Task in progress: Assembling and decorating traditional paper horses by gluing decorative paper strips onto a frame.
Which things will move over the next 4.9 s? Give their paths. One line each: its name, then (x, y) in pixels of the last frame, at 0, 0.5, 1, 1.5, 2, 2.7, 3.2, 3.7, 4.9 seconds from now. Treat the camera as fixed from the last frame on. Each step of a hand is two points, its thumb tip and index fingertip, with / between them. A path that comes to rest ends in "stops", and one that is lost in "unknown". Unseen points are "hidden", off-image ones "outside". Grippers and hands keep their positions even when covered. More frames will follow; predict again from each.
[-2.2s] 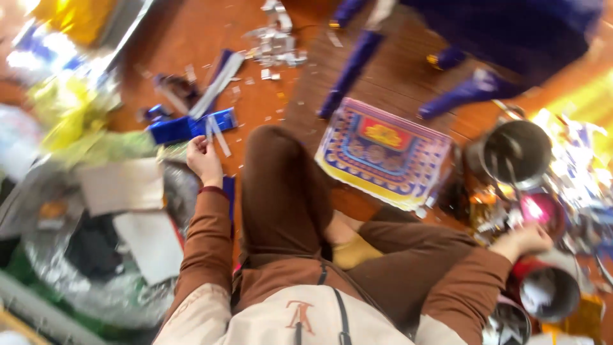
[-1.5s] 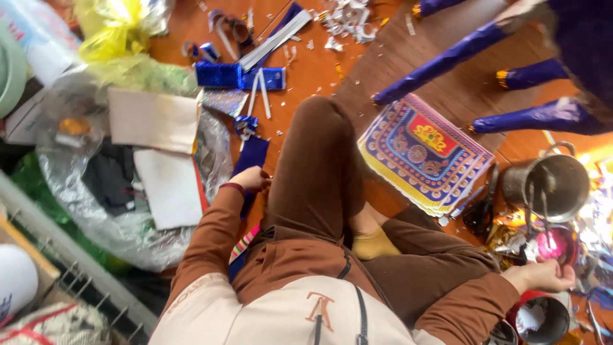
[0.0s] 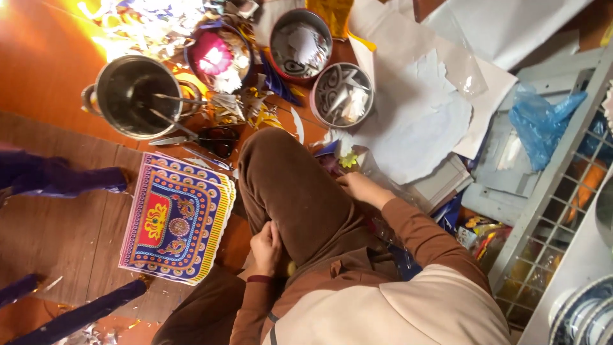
red tin of white paper cutouts: (300, 45) (300, 45) (295, 47) (332, 27) (340, 14) (280, 25) stops
bunch of white paper sheets: (426, 115) (426, 115) (426, 115) (426, 115) (426, 115) (426, 115) (414, 117) (427, 91) (420, 76)
left hand: (272, 222)/(272, 239) (271, 222)/(272, 238) (270, 225)/(271, 232) (271, 225)/(272, 231) (272, 225)/(273, 231) (267, 220)/(269, 220) (263, 215)/(266, 225) (263, 217)/(267, 226) (266, 217)/(270, 230)
right hand: (340, 187)/(337, 185) (366, 122)/(362, 118) (301, 86)/(298, 77) (322, 64)/(321, 62) (325, 52)/(321, 54) (349, 111)/(344, 102) (447, 160)/(443, 165) (458, 121)/(459, 121) (400, 164)/(399, 165)

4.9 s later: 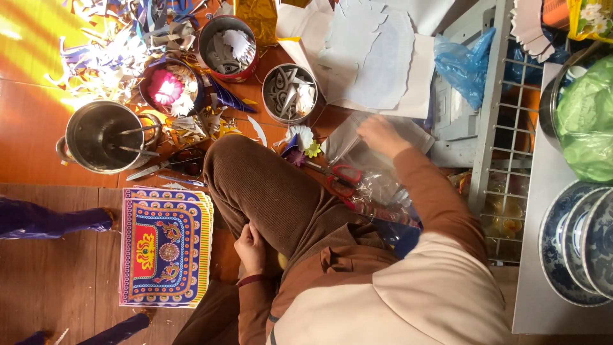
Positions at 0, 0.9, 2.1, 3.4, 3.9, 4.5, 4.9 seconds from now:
folded grey-brown checked paper: (383, 139) (151, 267) (230, 195) outside outside outside outside
left hand: (250, 222)/(258, 234) (212, 242)/(205, 221) (207, 247)/(206, 242) (213, 249)/(180, 238) (206, 257)/(175, 246) (205, 258)/(175, 247) (209, 254)/(176, 248)
right hand: (366, 137)/(365, 138) (218, 214)/(214, 207) (310, 130)/(305, 129) (223, 212)/(221, 209) (213, 224)/(214, 223) (207, 230)/(208, 229) (207, 236)/(208, 235)

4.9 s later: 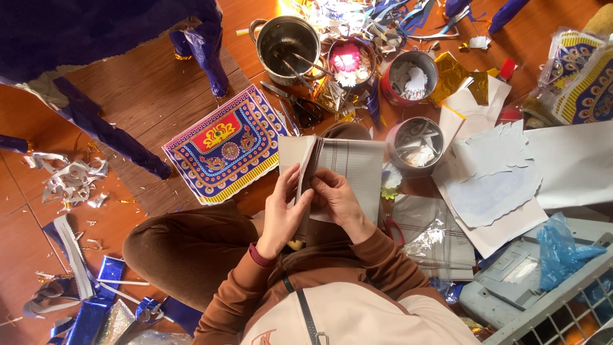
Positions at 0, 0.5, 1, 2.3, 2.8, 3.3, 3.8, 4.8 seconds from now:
folded grey-brown checked paper: (332, 174) (334, 174) (321, 173) (329, 184) (333, 172) (340, 181) (354, 181) (347, 180)
folded grey-brown checked paper stack: hidden hidden hidden hidden (410, 165) (552, 163) (485, 206) (481, 200)
left hand: (314, 192)/(299, 162) (314, 191)/(301, 162) (247, 169)/(253, 153) (285, 180)/(286, 188) (268, 205)/(282, 198) (273, 170)/(287, 159) (359, 182)/(376, 164) (299, 196)/(296, 174)
right hand: (311, 179)/(312, 179) (309, 180)/(313, 179) (394, 166)/(395, 162) (322, 167)/(335, 138) (445, 145)/(445, 139) outside (445, 224)/(459, 212) (345, 139)/(344, 127)

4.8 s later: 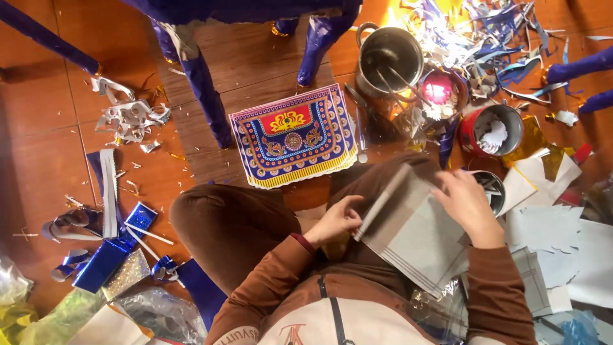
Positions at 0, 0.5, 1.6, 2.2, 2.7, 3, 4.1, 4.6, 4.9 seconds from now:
folded grey-brown checked paper: (417, 228) (417, 216) (414, 206) stops
ornate printed paper saddle cloth: (292, 135) (302, 134) (313, 142) (311, 145) (321, 145) (298, 163) (280, 69) stops
left hand: (358, 222)/(360, 198) (362, 218)/(368, 214) (364, 204)/(370, 207) (360, 205)/(365, 208) (307, 185)/(294, 160) (304, 185)/(304, 183) (200, 70)/(200, 77) (200, 67)/(193, 76) (199, 63)/(191, 77)
right hand: (429, 186)/(431, 173) (341, 98)/(343, 106) (354, 110)/(353, 108) (350, 113)/(350, 111) (324, 164)/(320, 160) (319, 166)/(314, 159) (361, 5)/(358, 14) (360, 7)/(361, 17) (359, 7)/(363, 17)

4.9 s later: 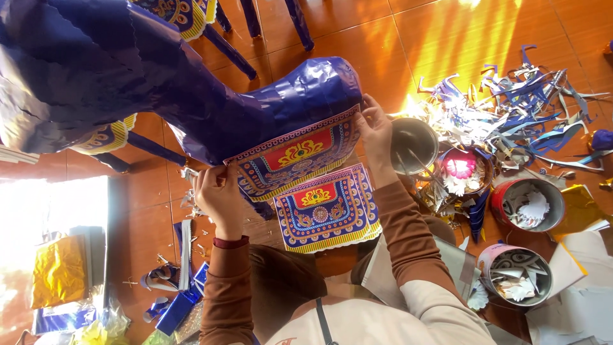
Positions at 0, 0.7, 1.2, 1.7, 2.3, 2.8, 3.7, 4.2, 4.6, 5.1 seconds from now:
ornate printed paper saddle cloth: (297, 154) (307, 151) (312, 151) (309, 153) (302, 158) (300, 153) (294, 157) (284, 159) stops
left hand: (234, 161)/(227, 171) (312, 108)/(289, 90) (309, 112)/(289, 96) (305, 110)/(286, 96) (279, 115)/(278, 93) (246, 153)/(175, 128) (245, 156)/(176, 122) (225, 206)/(215, 207) (309, 253)/(305, 254) (355, 284)/(359, 277)
right hand: (353, 112)/(358, 119) (351, 111)/(356, 113) (350, 109)/(354, 111) (346, 107)/(354, 105) (379, 133)/(385, 126) (346, 187)/(342, 181) (307, 150)/(293, 129) (388, 191)/(392, 190) (428, 225)/(430, 223) (496, 297)/(499, 292)

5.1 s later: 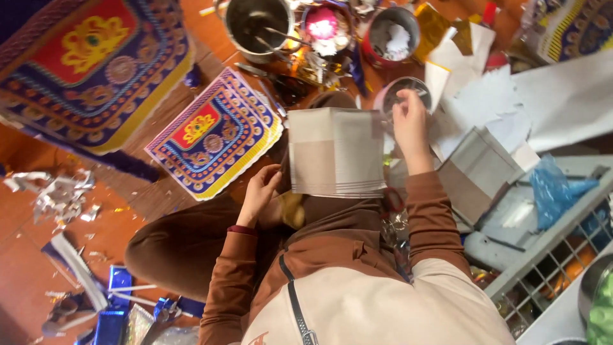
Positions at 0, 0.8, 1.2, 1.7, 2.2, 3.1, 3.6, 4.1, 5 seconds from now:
folded grey-brown checked paper: (336, 152) (252, 131) (224, 172) (222, 173) (219, 162) (253, 157) (264, 154) (264, 142) (202, 159)
left hand: (278, 174)/(280, 167) (204, 143)/(177, 120) (192, 158)/(185, 146) (193, 162)/(189, 160) (189, 161)/(182, 146) (207, 193)/(200, 186) (166, 168)/(173, 152) (199, 166)/(202, 163) (166, 184)/(176, 170)
right hand: (392, 109)/(393, 104) (269, 124)/(263, 111) (233, 166)/(214, 152) (233, 164)/(205, 151) (230, 163)/(204, 149) (274, 114)/(268, 123) (296, 107)/(290, 110) (303, 106)/(297, 104) (277, 109)/(263, 106)

